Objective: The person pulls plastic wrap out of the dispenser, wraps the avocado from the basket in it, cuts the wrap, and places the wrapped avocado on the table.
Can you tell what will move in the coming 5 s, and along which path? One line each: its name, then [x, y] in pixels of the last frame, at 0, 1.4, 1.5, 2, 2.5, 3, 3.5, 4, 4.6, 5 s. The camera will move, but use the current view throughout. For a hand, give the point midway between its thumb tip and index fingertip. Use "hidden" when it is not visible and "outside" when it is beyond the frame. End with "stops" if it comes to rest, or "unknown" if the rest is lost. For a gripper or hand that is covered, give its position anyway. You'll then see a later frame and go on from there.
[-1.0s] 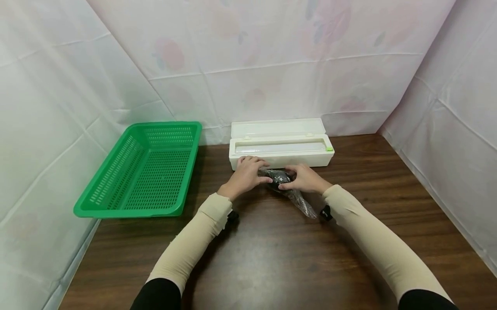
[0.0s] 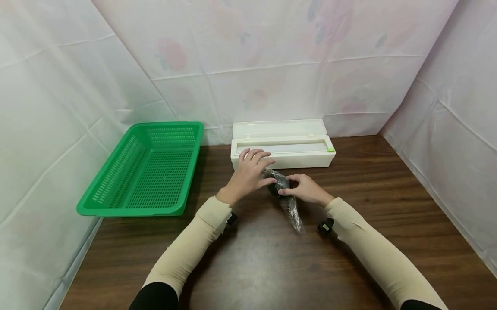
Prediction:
dark green avocado: [279, 185] [280, 180] [280, 180] [279, 180] [277, 184] [277, 180] [280, 177] stops
left hand: [269, 171] [252, 156] [252, 155] [253, 156] [257, 159] [262, 166] [265, 167] [262, 157] [269, 163] [271, 170]
right hand: [273, 186] [278, 180] [278, 180] [277, 182] [275, 185] [276, 181] stops

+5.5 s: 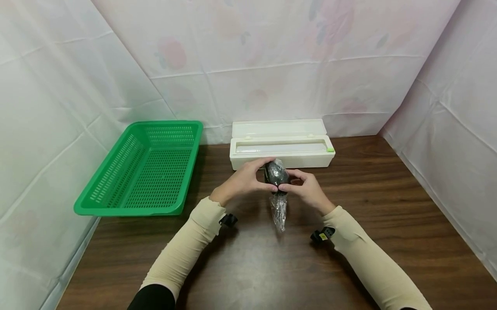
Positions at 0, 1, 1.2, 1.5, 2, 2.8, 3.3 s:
left hand: [270, 174] [268, 173] [268, 173] [267, 167] [261, 161] [269, 163] [271, 169]

